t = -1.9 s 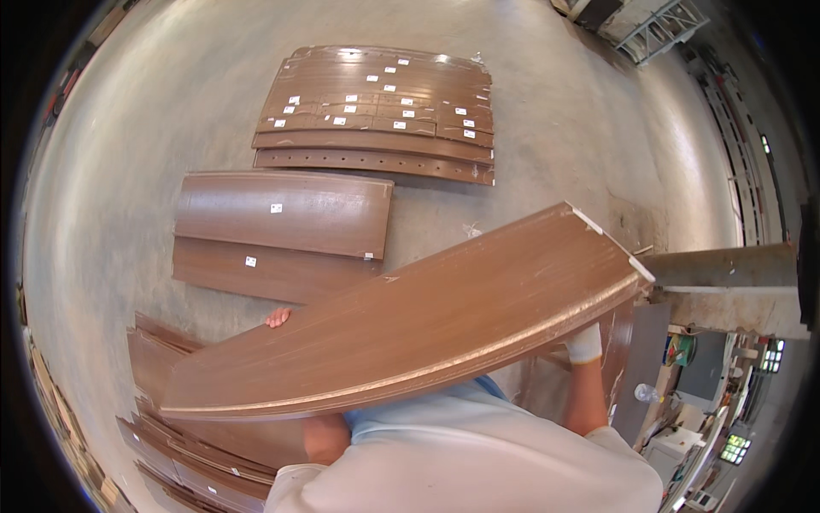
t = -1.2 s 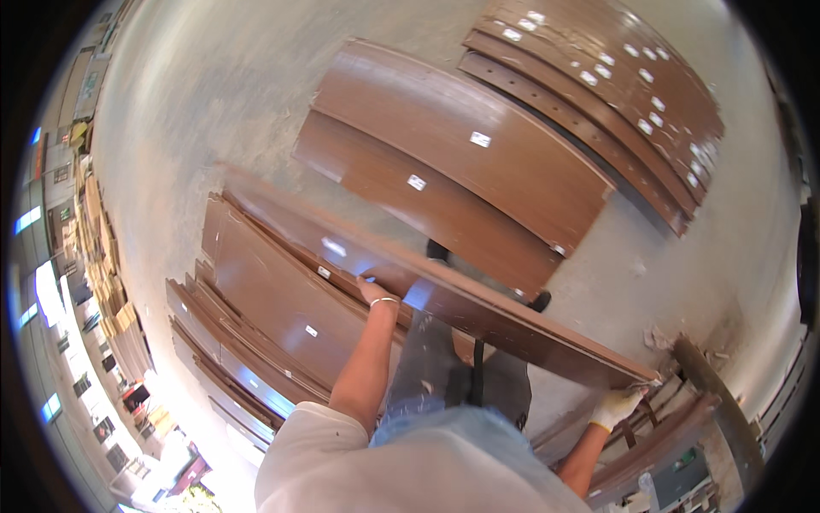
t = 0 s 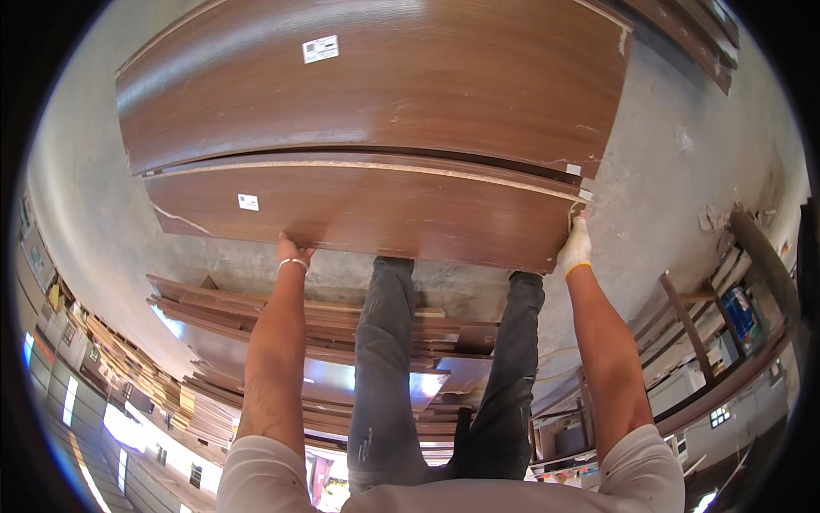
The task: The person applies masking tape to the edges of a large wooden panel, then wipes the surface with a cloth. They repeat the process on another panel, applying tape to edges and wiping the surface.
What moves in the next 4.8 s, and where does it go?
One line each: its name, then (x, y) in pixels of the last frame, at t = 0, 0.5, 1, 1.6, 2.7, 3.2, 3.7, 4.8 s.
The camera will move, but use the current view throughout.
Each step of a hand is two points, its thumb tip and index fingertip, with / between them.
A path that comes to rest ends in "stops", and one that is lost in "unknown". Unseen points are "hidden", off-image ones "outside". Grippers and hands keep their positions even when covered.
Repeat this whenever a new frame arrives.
long brown wooden panel: (378, 212) (390, 207) (389, 208) (379, 203) (421, 244) (421, 244) hidden hidden
left hand: (283, 230)/(295, 225) (275, 231)/(289, 231) (273, 230)/(285, 231) (300, 220)/(319, 222) (532, 316)/(522, 312) (657, 318)/(658, 314) (682, 402)/(681, 400) (649, 411)/(654, 409)
right hand: (583, 211)/(568, 209) (585, 208)/(566, 213) (573, 207)/(563, 223) (541, 245)/(551, 238) (543, 356)/(542, 352) (553, 413)/(550, 409) (565, 409)/(568, 403) (585, 443)/(587, 444)

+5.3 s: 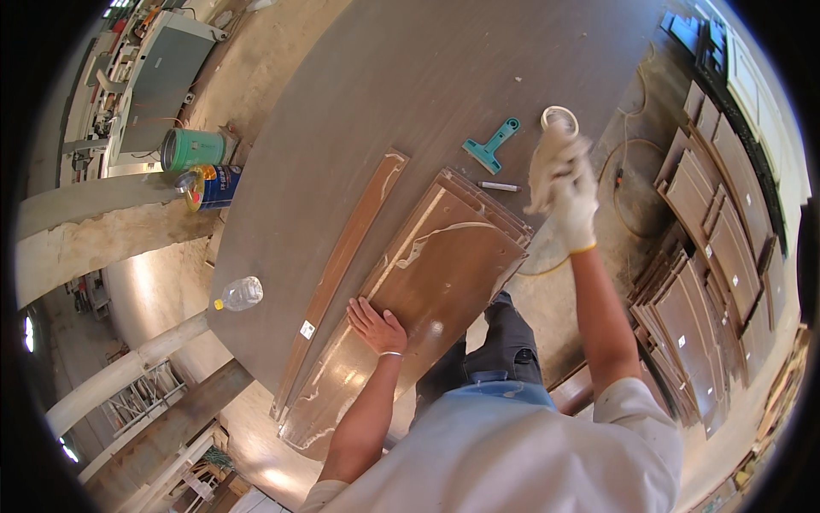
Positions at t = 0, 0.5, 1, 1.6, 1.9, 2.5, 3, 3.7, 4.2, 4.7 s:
off-white wiping cloth: (551, 167) (431, 194) (406, 247) (508, 264) (454, 323) (443, 225) (425, 196) (573, 259) (370, 298) (294, 418)
left hand: (386, 308)/(359, 296) (395, 313)/(365, 298) (388, 308)/(360, 295) (367, 301)/(343, 288) (363, 300)/(340, 288) (382, 309)/(356, 296) (389, 312)/(360, 298) (399, 310)/(368, 294) (378, 346)/(347, 335) (337, 419)/(323, 421)
right hand: (545, 173)/(543, 156) (441, 211)/(440, 187) (412, 260)/(409, 241) (471, 289)/(484, 268) (437, 339)/(434, 317) (418, 239)/(428, 222) (414, 237)/(419, 219) (577, 264)/(576, 243) (388, 302)/(366, 282) (306, 411)/(285, 409)

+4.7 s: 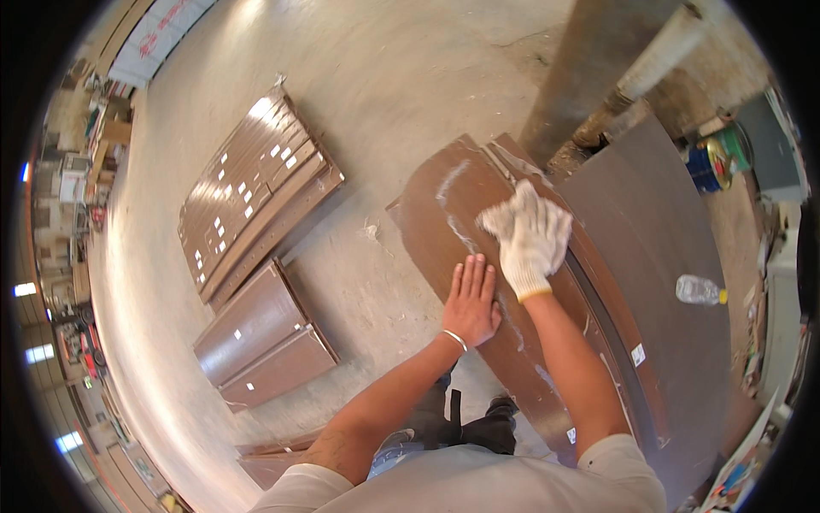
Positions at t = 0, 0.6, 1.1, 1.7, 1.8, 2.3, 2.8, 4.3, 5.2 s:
off-white wiping cloth: (525, 228) (438, 177) (492, 358) outside (570, 502) (527, 415) (522, 363) (548, 438) (565, 458)
left hand: (495, 303)/(488, 265) (508, 306)/(501, 269) (486, 429)/(501, 417) (472, 361)/(485, 327) (473, 368)/(485, 332) (476, 388)/(493, 358) (477, 386)/(494, 358) (491, 448)/(516, 438) (529, 412)/(560, 402)
right hand: (506, 230)/(526, 193) (430, 206)/(421, 182) (487, 379)/(471, 356) (568, 506)/(575, 508) (564, 500)/(573, 503) (501, 429)/(518, 410) (498, 376)/(512, 348) (534, 440)/(546, 431) (555, 465)/(570, 455)

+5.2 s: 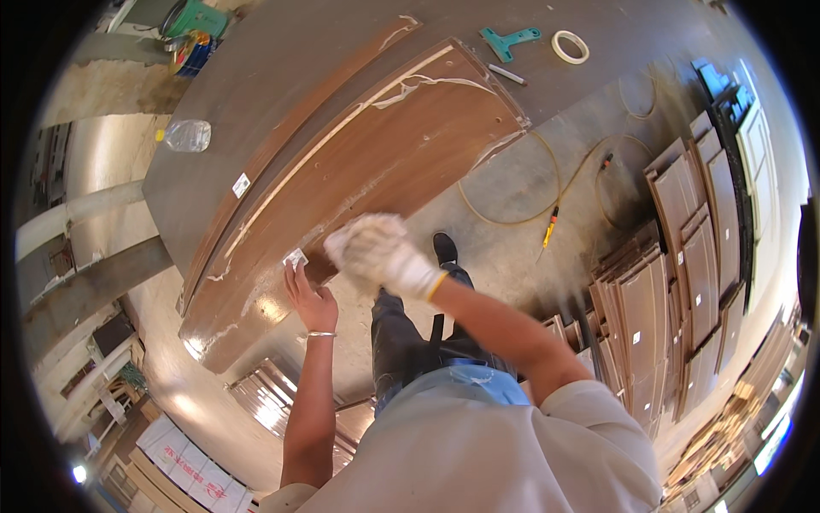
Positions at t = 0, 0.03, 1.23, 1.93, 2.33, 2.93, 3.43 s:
off-white wiping cloth: (363, 246) (380, 233) (557, 281) (526, 292) (518, 290) (520, 292) (555, 299)
thin strip of tape: (495, 147) (495, 147) (507, 138) (518, 134) (458, 175) (523, 279) hidden
left hand: (320, 289)/(299, 262) (320, 282)/(302, 253) (491, 152)/(492, 136) (504, 144)/(501, 146) (439, 195)/(445, 190) (512, 269)/(508, 269) (494, 267)/(497, 264)
right hand: (377, 257)/(361, 237) (388, 249)/(373, 229) (559, 295)/(572, 266) (528, 297)/(532, 272) (521, 301)/(530, 274) (521, 300)/(530, 273) (563, 306)/(576, 285)

